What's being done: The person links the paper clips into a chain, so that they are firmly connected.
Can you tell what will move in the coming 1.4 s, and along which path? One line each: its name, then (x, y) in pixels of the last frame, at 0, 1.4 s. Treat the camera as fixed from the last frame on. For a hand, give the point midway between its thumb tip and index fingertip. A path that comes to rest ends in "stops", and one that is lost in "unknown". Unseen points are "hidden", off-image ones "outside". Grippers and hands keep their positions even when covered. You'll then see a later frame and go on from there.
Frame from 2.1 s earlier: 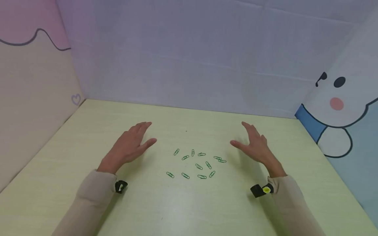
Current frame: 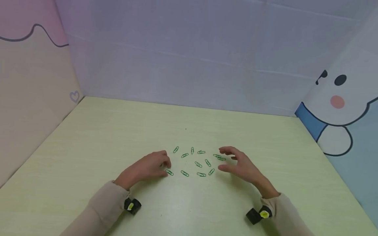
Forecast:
right hand: (218, 158) (211, 174)

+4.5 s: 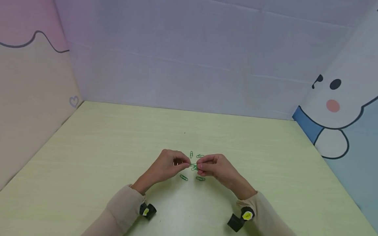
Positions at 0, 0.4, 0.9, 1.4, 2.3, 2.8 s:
right hand: (195, 166) (196, 167) (199, 164) (201, 160) (197, 158) (196, 160)

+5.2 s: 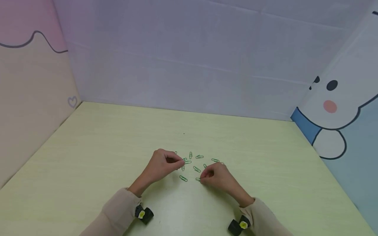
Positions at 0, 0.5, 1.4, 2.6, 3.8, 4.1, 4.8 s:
green paper clip: (188, 162) (187, 162) (188, 162) (191, 166) (191, 168) (192, 170) (190, 167)
green paper clip: (200, 180) (197, 175) (196, 166) (196, 164) (194, 166) (196, 165) (196, 163)
left hand: (183, 165) (183, 164) (184, 164) (187, 168) (186, 170) (187, 173) (185, 170)
right hand: (200, 181) (197, 177) (195, 170) (196, 167) (193, 163) (194, 164) (197, 161)

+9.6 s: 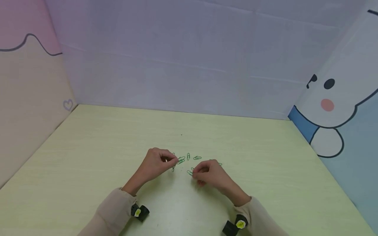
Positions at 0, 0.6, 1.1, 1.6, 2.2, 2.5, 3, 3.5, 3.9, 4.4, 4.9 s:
green paper clip: (181, 161) (185, 161) (187, 163) (187, 163) (190, 164) (189, 165) (190, 167) (189, 169) (188, 167) (186, 165) (186, 162)
green paper clip: (190, 173) (194, 164) (193, 162) (193, 162) (193, 162) (192, 163) (191, 164) (192, 167) (192, 164) (193, 161) (193, 158)
left hand: (176, 161) (180, 164) (182, 165) (183, 166) (184, 168) (183, 169) (181, 173) (181, 174) (180, 172) (180, 170) (180, 167)
right hand: (191, 176) (195, 167) (194, 165) (194, 165) (194, 165) (194, 166) (193, 168) (190, 165) (193, 163) (194, 160) (195, 157)

